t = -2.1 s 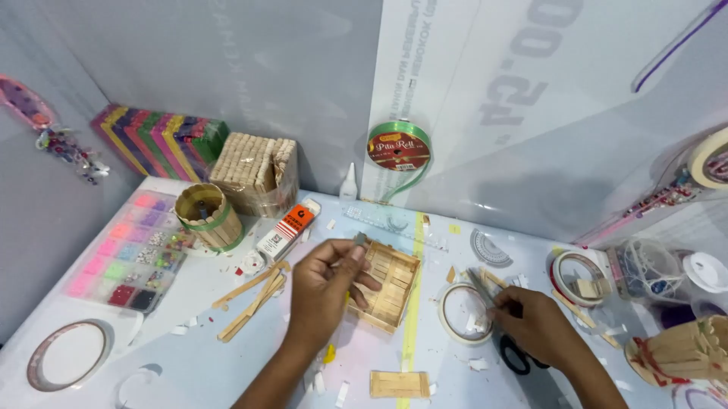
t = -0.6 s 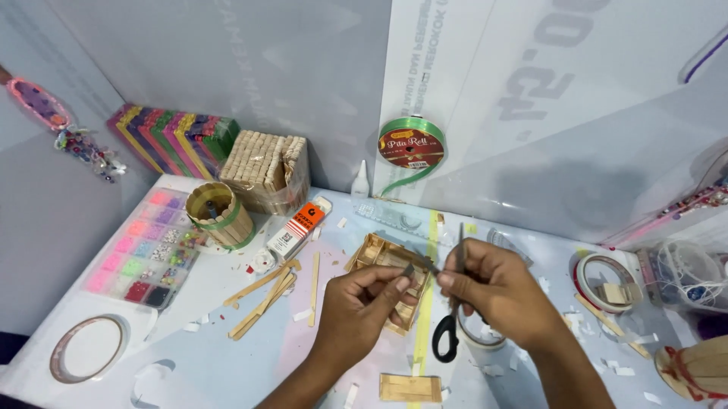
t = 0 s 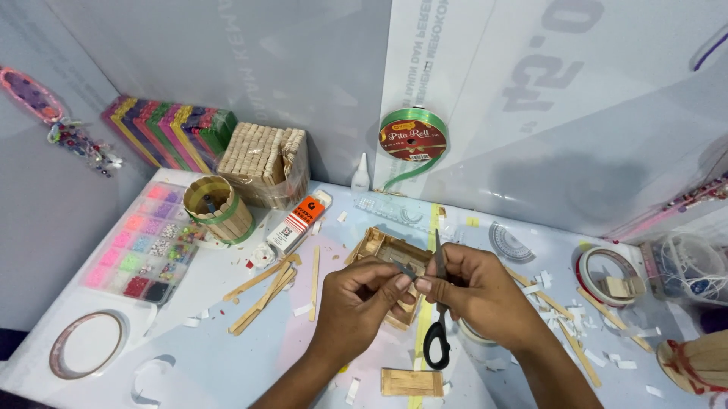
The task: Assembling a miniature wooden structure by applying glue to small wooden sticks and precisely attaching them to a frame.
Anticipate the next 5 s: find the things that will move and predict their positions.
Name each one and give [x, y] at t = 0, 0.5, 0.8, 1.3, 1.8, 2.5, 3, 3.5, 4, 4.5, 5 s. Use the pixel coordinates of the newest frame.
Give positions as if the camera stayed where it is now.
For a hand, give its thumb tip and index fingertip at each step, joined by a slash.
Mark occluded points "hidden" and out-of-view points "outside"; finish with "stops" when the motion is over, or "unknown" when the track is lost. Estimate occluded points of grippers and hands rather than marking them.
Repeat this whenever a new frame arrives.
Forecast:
left hand: [409, 281]/[413, 282] [410, 283]/[409, 291] [406, 279]/[407, 286] [407, 281]/[406, 288] [406, 278]/[409, 278] [402, 277]/[402, 280] [399, 274]/[399, 282] [402, 275]/[400, 289] [399, 276]/[399, 276] [396, 272]/[397, 279] [404, 276]/[402, 293]
right hand: [417, 283]/[433, 288] [414, 286]/[436, 295] [411, 283]/[432, 292] [412, 284]/[434, 294] [410, 281]/[430, 291] [407, 282]/[425, 290] [404, 280]/[421, 293] [406, 281]/[427, 292] [404, 279]/[419, 289] [404, 277]/[421, 292] [408, 281]/[427, 292]

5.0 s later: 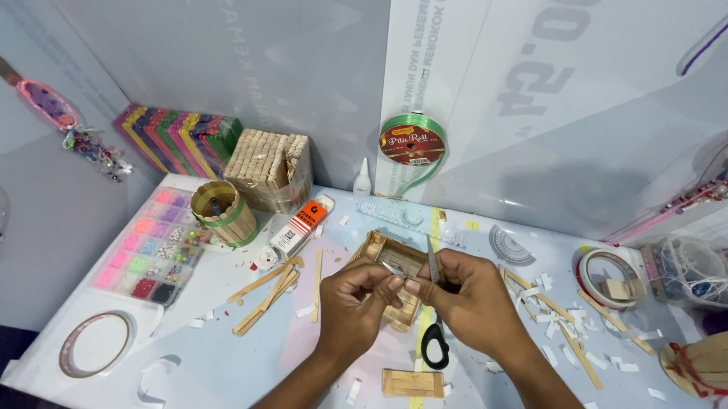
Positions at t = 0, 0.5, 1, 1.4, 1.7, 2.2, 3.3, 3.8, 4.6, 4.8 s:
left hand: [403, 277]/[401, 293] [401, 280]/[400, 291] [398, 275]/[399, 285] [404, 281]/[402, 298] [400, 277]/[401, 288] [404, 282]/[406, 281] [406, 280]/[404, 277] stops

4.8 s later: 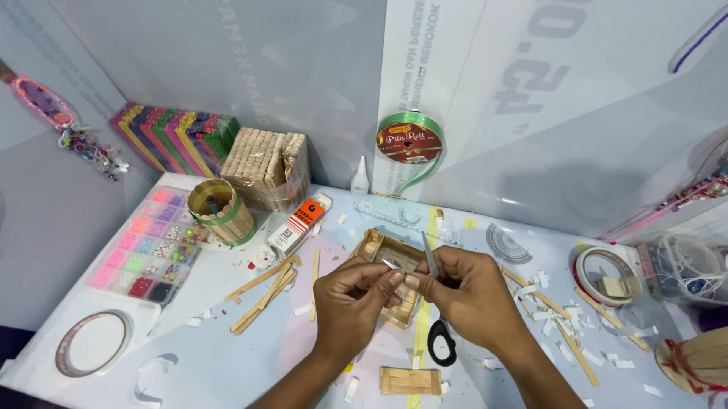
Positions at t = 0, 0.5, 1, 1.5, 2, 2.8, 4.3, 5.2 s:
black-handled scissors: [435, 295] [436, 296] [436, 297] [436, 297] [445, 282] [437, 297] stops
right hand: [406, 276]/[428, 290] [407, 279]/[424, 291] [405, 280]/[415, 288] [403, 280]/[417, 292] [419, 263]/[427, 275] [406, 275]/[430, 294] [406, 277]/[415, 292] [407, 275]/[418, 288]

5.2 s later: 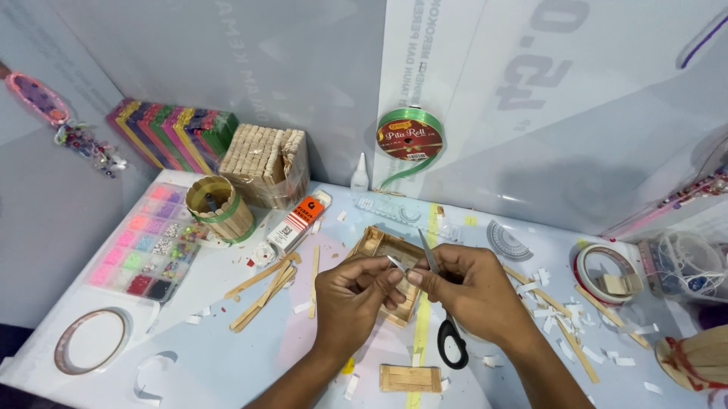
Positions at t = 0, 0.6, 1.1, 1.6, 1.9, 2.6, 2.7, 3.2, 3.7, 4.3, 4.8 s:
black-handled scissors: [439, 294] [435, 296] [436, 295] [436, 293] [439, 285] [460, 276] [471, 270] [494, 285] [499, 313] [517, 296] [517, 296]
yellow utility knife: [395, 266] [393, 266] [390, 264] [393, 264] [392, 262] [386, 260] [381, 257] [366, 249] [363, 297] [396, 321] [419, 315]
left hand: [400, 273]/[394, 265] [398, 273]/[393, 268] [399, 272]/[394, 261] [398, 273]/[394, 265] [399, 272]/[395, 260] [394, 269]/[387, 257] [391, 267]/[385, 251] [380, 257]/[372, 241] [383, 257]/[371, 231] [397, 274]/[389, 277] [394, 270]/[395, 269]
right hand: [408, 273]/[418, 286] [405, 273]/[430, 293] [404, 276]/[419, 291] [409, 270]/[442, 292] [413, 263]/[425, 280] [435, 252]/[435, 257] [448, 243]/[441, 246] [483, 257]/[484, 276] [493, 288]/[500, 294] [409, 338]/[410, 318] [417, 324]/[411, 322]

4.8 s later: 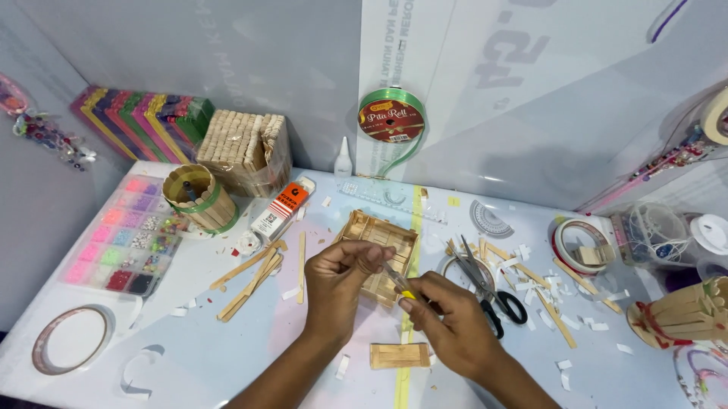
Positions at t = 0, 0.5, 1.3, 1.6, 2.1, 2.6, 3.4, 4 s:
yellow utility knife: [407, 294] [455, 275] [459, 290] [482, 289] [491, 292] [492, 312] [509, 291] [499, 294]
small flat popsicle-stick panel: [399, 356] [399, 356] [407, 329] [420, 291] [424, 277] [425, 282] [428, 279] [419, 313]
left hand: [381, 251]/[382, 250] [411, 311]/[408, 304] [389, 340]/[387, 330] [404, 290]/[404, 272] [403, 274]/[402, 266] [400, 270]/[402, 275] [402, 276]/[401, 266] [428, 286]/[430, 288]
right hand: [405, 302]/[400, 301] [450, 284]/[440, 276] [435, 305]/[428, 298] [441, 293]/[440, 287] [447, 288]/[449, 283] [454, 291]/[456, 285] [457, 284]/[456, 268] [452, 295]/[444, 282]

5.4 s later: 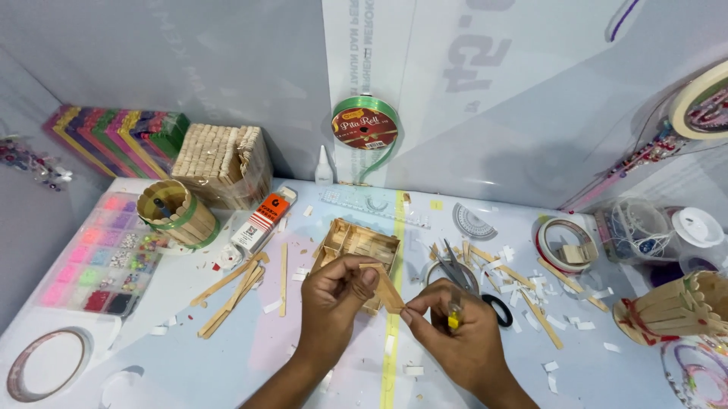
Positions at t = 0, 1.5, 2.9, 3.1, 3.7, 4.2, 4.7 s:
yellow utility knife: [454, 317] [418, 314] [414, 313] [413, 314] [412, 317] [409, 323] [405, 323]
small flat popsicle-stick panel: [383, 289] [384, 333] [387, 338] stops
left hand: [375, 272]/[382, 267] [391, 305]/[396, 304] [391, 324]/[406, 300] [393, 321]/[409, 297] [397, 333]/[396, 310] [397, 329]/[393, 312] [394, 326]/[394, 314]
right hand: [404, 313]/[410, 316] [407, 320]/[410, 296] [413, 320]/[411, 289] [410, 320]/[408, 291] [408, 323]/[412, 301] [407, 329]/[409, 306] [402, 328]/[405, 307]

